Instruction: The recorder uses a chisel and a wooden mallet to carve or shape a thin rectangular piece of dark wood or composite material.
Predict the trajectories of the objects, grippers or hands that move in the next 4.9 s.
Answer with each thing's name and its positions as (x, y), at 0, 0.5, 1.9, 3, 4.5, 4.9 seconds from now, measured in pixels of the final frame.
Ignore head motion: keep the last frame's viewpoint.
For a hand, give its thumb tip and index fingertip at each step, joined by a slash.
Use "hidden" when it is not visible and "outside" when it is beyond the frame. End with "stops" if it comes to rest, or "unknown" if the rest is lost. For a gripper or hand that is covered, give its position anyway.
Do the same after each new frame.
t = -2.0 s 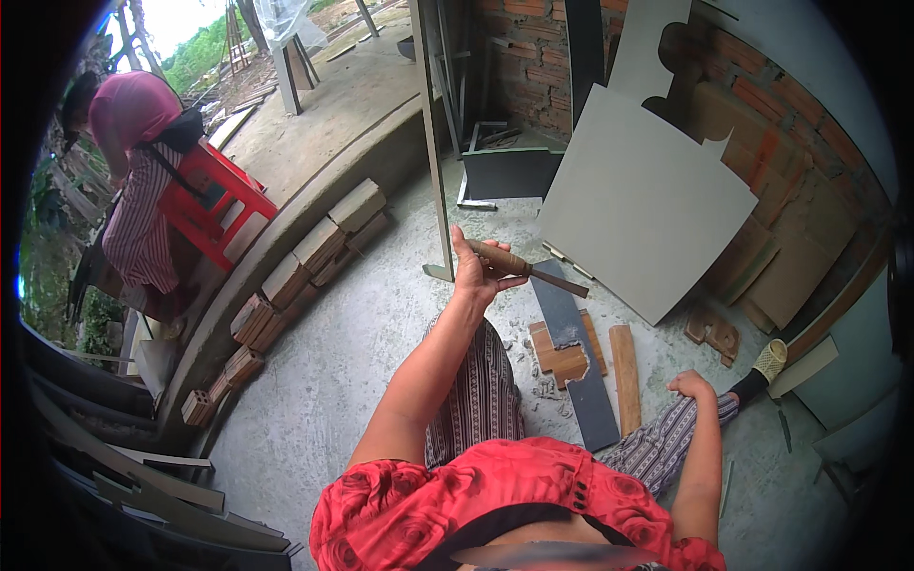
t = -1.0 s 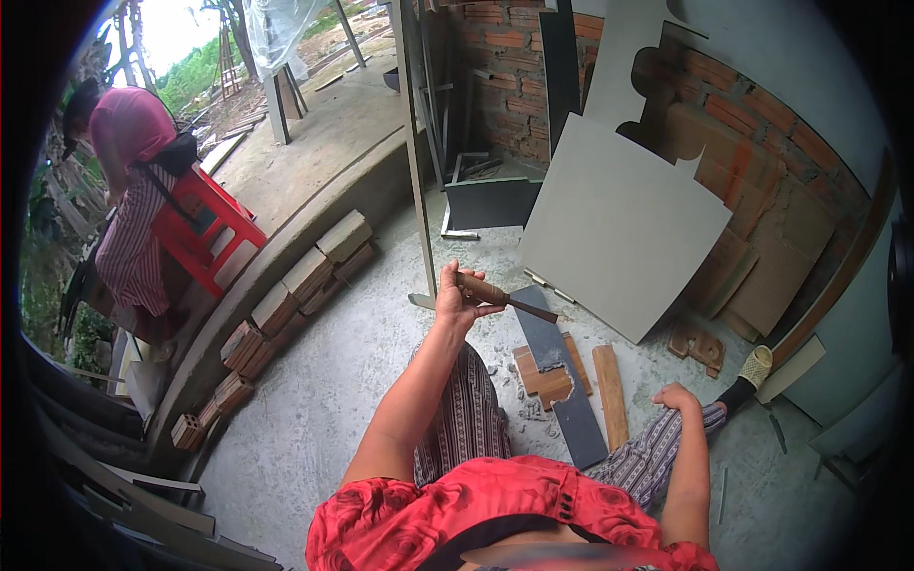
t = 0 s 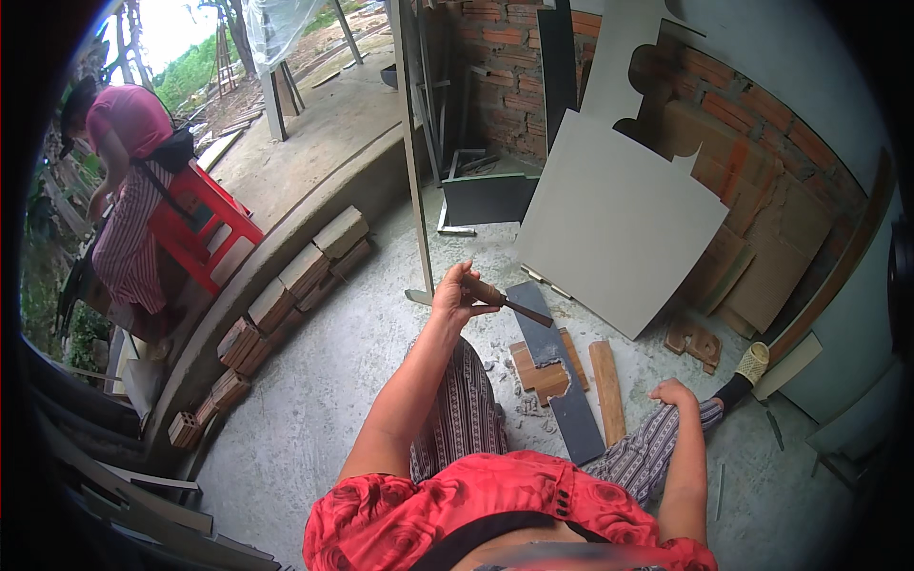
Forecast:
wood-handled chisel: (501, 298) (501, 293) (503, 300) (530, 318) (557, 368) (559, 369)
left hand: (468, 263)/(469, 269) (442, 250)/(464, 268) (464, 257)/(470, 272) (477, 261)/(503, 284) (563, 311)/(557, 315) (561, 328)/(553, 323)

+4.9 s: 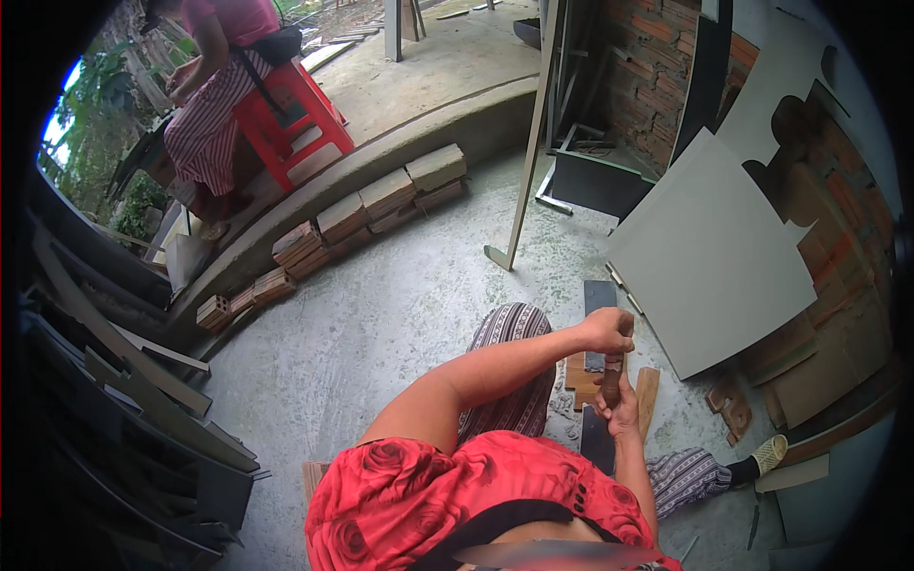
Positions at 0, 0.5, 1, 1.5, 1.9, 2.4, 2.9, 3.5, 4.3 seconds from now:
wood-handled chisel: (611, 387) (614, 384) (620, 393) (631, 405) (638, 405) (627, 411) (629, 412) (628, 395) (606, 335)
left hand: (631, 348)/(624, 339) (629, 339)/(618, 337) (643, 331)/(624, 330) (646, 354)/(638, 361) (632, 372)/(641, 369) (642, 378)/(634, 374) (644, 381)/(639, 375) (638, 322)/(650, 337) (614, 329)/(615, 318)
right hand: (628, 373)/(599, 384) (626, 373)/(610, 379) (633, 382)/(614, 388) (640, 402)/(623, 410) (649, 404)/(629, 414) (640, 401)/(625, 400) (645, 402)/(625, 405) (623, 411)/(631, 392) (627, 445)/(651, 446)

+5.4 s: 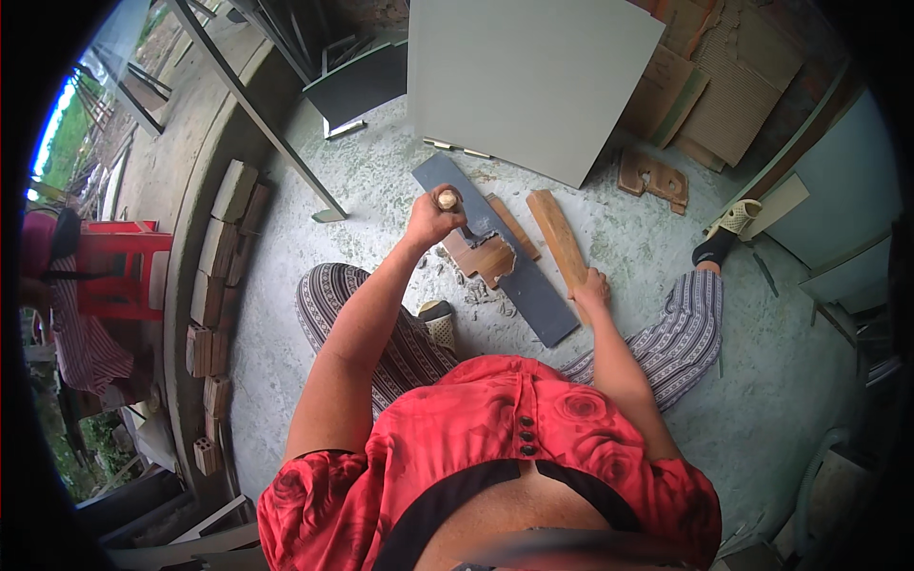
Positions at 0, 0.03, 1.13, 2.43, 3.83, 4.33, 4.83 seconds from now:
wood-handled chisel: (456, 214) (457, 214) (469, 211) (474, 218) stops
long wooden block mallet: (561, 250) (561, 249) (414, 205) (553, 288) (469, 231) stops
left hand: (462, 218)/(457, 205) (464, 219)/(459, 205) (481, 222)/(474, 205) (483, 230)/(477, 216) (479, 224)/(475, 200) (484, 227)/(482, 206) (484, 230)/(480, 214)
right hand: (572, 295)/(588, 275) (571, 291)/(588, 273) (530, 293)/(522, 241) (591, 277)/(569, 286) (531, 280)/(549, 232) (528, 289)/(546, 243) (533, 288)/(551, 249)

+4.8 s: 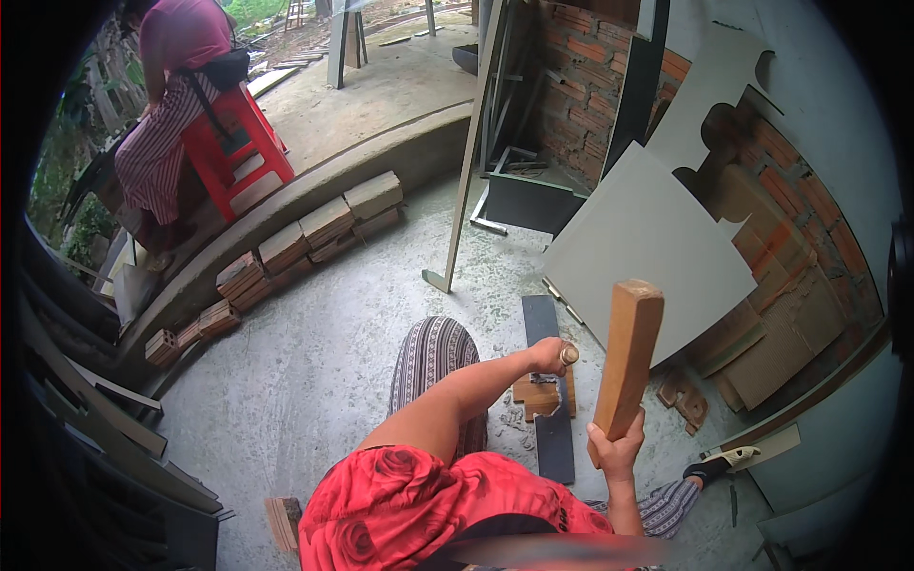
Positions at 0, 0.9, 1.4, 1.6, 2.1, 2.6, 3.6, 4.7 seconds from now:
wood-handled chisel: (563, 363) (552, 361) (554, 362) (549, 355) (550, 356) (550, 356) (534, 343) (548, 352)
long wooden block mallet: (627, 368) (630, 361) (602, 407) (607, 413) (623, 385) (599, 368) (562, 448) (563, 448)
left hand: (561, 375)/(565, 362) (553, 373)/(558, 361) (552, 376)/(558, 364) (548, 367)/(553, 356) (551, 369)/(556, 358) (551, 369)/(556, 357) (549, 341)/(542, 335) (559, 359)/(555, 349)
right hand: (596, 428)/(621, 409) (597, 431)/(625, 406) (580, 453)/(598, 439) (586, 459)/(602, 445) (597, 439)/(615, 422) (584, 428)/(604, 409) (546, 473)/(560, 463) (544, 474)/(559, 464)

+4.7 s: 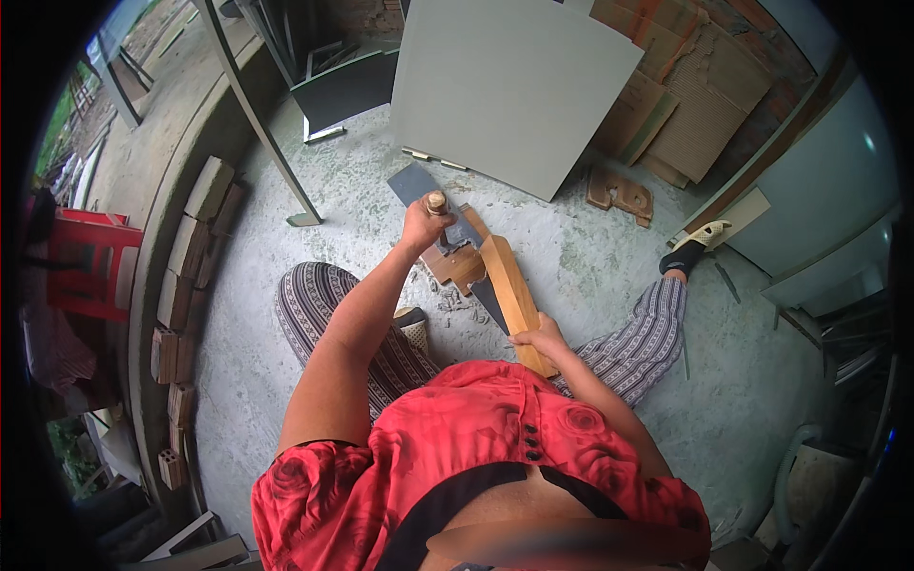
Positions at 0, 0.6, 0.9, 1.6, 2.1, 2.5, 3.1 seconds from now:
wood-handled chisel: (438, 218) (445, 222) (449, 223) (404, 218) (430, 217) (436, 218) (440, 216)
long wooden block mallet: (516, 303) (481, 244) (533, 148) (526, 309) (525, 307) (513, 231) (498, 154)
left hand: (454, 219)/(444, 211) (453, 222)/(452, 217) (459, 228)/(451, 219) (410, 200)/(404, 208) (441, 211)/(430, 210) (447, 218)/(437, 212) (454, 220)/(444, 208)
right hand: (513, 339)/(522, 319) (507, 299)/(523, 268) (512, 270)/(534, 229) (532, 343)/(551, 318) (531, 343)/(550, 317) (524, 301)/(544, 266) (498, 262)/(518, 220)

